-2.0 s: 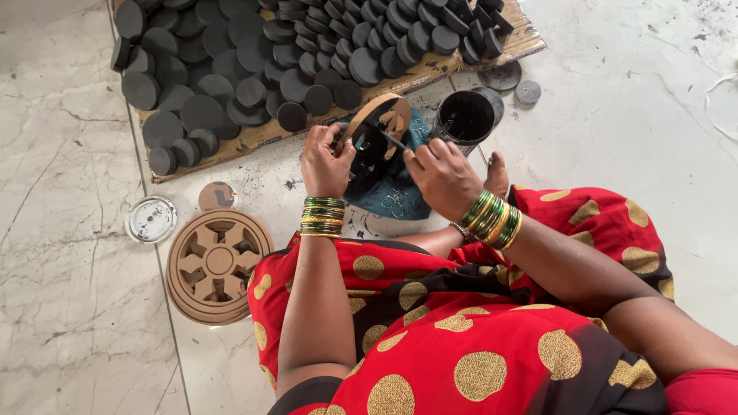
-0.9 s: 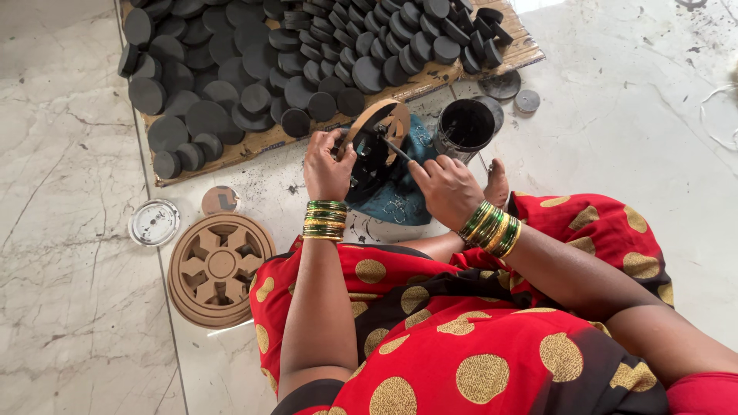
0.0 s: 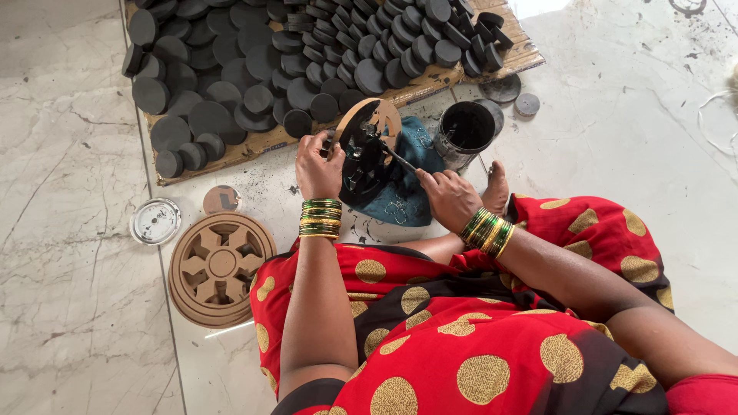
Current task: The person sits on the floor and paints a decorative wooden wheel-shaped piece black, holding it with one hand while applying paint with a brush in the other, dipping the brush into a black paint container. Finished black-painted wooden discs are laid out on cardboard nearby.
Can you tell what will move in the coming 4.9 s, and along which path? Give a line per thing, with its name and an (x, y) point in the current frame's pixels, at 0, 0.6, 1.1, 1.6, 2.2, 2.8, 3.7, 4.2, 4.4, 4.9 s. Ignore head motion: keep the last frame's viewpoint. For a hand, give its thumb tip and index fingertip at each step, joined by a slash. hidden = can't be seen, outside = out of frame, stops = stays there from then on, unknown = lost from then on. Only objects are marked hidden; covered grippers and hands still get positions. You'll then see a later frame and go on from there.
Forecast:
thin black paintbrush: (405, 163) (408, 166) (410, 165) (484, 132) (478, 133) (472, 134) (491, 132) (487, 145) (492, 134) (482, 117)
right hand: (426, 188)/(420, 169) (426, 187)/(423, 172) (427, 180)/(426, 169) (491, 132)/(494, 133) (487, 142)/(487, 140) (467, 136)/(473, 132) (504, 116)/(507, 122) (518, 142)/(508, 140) (518, 137)/(521, 133) (508, 124)/(503, 122)

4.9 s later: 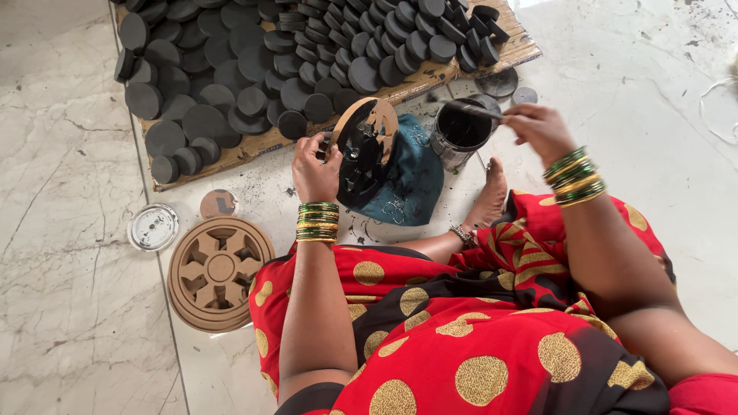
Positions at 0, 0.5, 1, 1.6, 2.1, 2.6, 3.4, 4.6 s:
thin black paintbrush: (480, 112) (415, 126) (406, 135) (406, 147) (405, 147) (408, 143) (395, 126) (398, 137)
right hand: (506, 118)/(501, 117) (437, 141)/(436, 135) (424, 152)/(425, 144) (418, 159)/(420, 155) (414, 158)/(415, 151) (415, 151)/(416, 146) (420, 150)/(409, 127) (416, 165)/(408, 144)

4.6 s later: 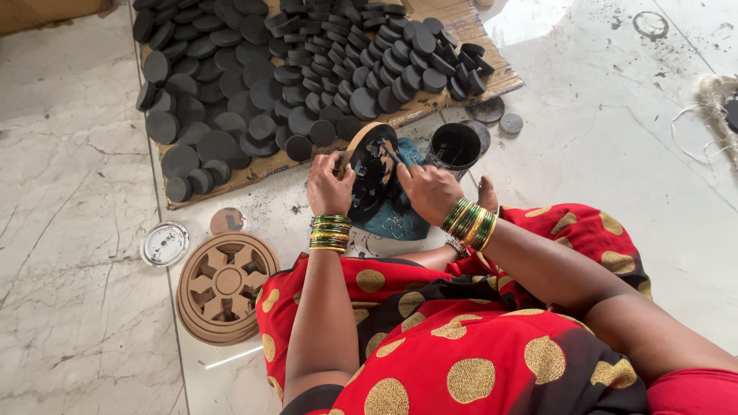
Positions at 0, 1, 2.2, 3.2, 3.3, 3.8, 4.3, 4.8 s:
partly black-painted wooden wheel: (369, 172) (369, 172) (351, 177) (361, 161) (359, 159) (354, 168) (349, 172) (353, 176)
thin black paintbrush: (395, 158) (393, 171) (388, 177) (477, 154) (474, 158) (490, 151) (446, 153) hidden
left hand: (348, 167)/(337, 155) (351, 171)/(341, 157) (322, 179)/(310, 170) (330, 154)/(331, 148) (332, 157)/(328, 147) (320, 161)/(317, 159) (322, 164)/(314, 159) (324, 174)/(314, 170)
right hand: (413, 184)/(405, 165) (414, 196)/(400, 173) (402, 191)/(397, 175) (483, 181)/(476, 164) (482, 185)/(475, 167) (498, 175)/(492, 159) (455, 162)/(453, 152) (442, 155)/(442, 153)

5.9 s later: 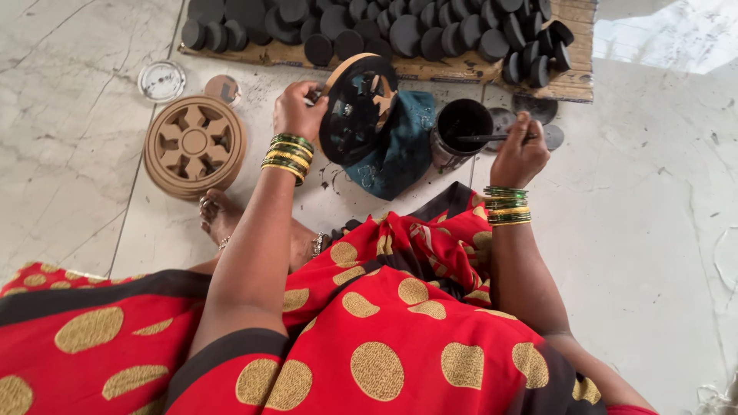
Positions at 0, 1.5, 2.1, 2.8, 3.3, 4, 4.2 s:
thin black paintbrush: (487, 138) (402, 125) (400, 123) (394, 123) (392, 127) (378, 137) (391, 137)
left hand: (327, 97)/(320, 87) (340, 84)/(332, 72) (321, 91)/(313, 85) (321, 106)/(316, 94) (322, 108)/(317, 94) (316, 104)/(312, 90) (310, 106)/(306, 92)
right hand: (530, 108)/(512, 126) (417, 149)/(412, 124) (403, 138)/(408, 124) (402, 148)/(403, 130) (399, 153)/(402, 135) (390, 161)/(392, 145) (398, 159)/(401, 145)

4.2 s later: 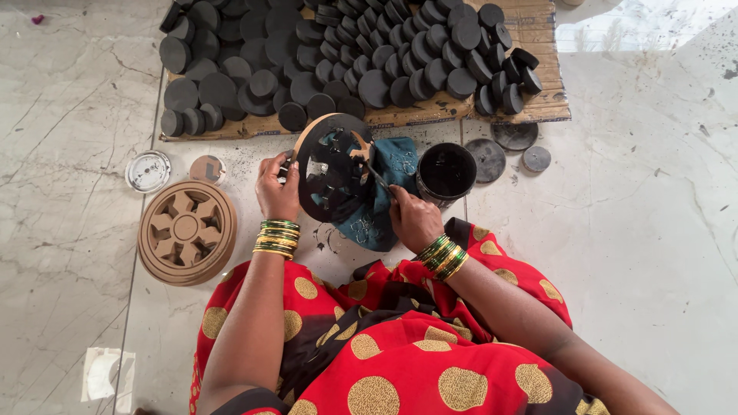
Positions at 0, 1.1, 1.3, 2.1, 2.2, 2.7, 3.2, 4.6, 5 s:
partly black-painted wooden wheel: (333, 167) (321, 176) (321, 176) (334, 176) (339, 178) stops
thin black paintbrush: (381, 181) (376, 179) (368, 187) (373, 175) (372, 173) (373, 176) (384, 165) (362, 178) (367, 172)
left hand: (296, 165)/(290, 153) (292, 187)/(280, 174) (292, 187)/(281, 172) (309, 190)/(300, 173) (316, 190)/(307, 174) (313, 187)/(305, 168) (317, 188)/(310, 169) (304, 189)/(300, 168) (306, 191)/(302, 170)
right hand: (391, 201)/(392, 186) (390, 198)/(388, 185) (383, 205)/(381, 193) (388, 200)/(383, 180) (389, 196)/(383, 178) (390, 187)/(386, 176) (397, 190)/(395, 175) (378, 188)/(373, 178) (383, 179)/(378, 174)

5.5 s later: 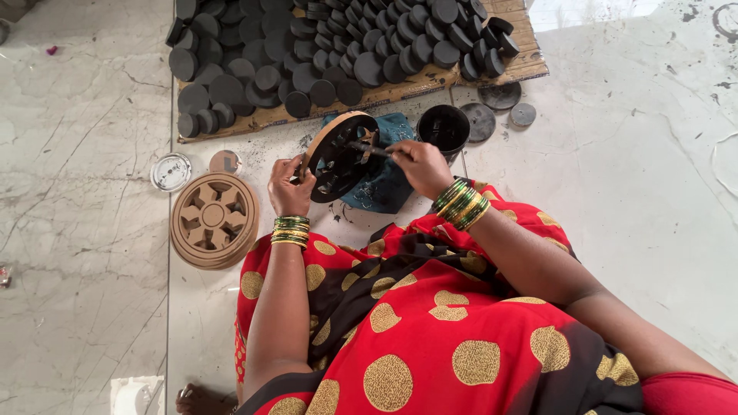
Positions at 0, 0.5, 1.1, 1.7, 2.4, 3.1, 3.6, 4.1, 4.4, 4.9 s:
thin black paintbrush: (376, 151) (372, 155) (359, 177) (361, 169) (355, 171) (356, 170) (358, 166) (365, 185) (364, 188) (374, 178)
left hand: (309, 172)/(302, 153) (310, 170)/(303, 152) (314, 170)/(307, 149) (314, 166)/(307, 146) (318, 167)/(312, 147) (320, 164)/(314, 144) (312, 159)/(302, 142) stops
right hand: (394, 156)/(388, 153) (393, 161)/(388, 157) (376, 185)/(372, 177) (378, 179)/(374, 170) (378, 182)/(371, 169) (387, 187)/(369, 170) (392, 198)/(375, 174) (400, 206)/(381, 184) (398, 211)/(381, 189) (405, 204)/(389, 182)

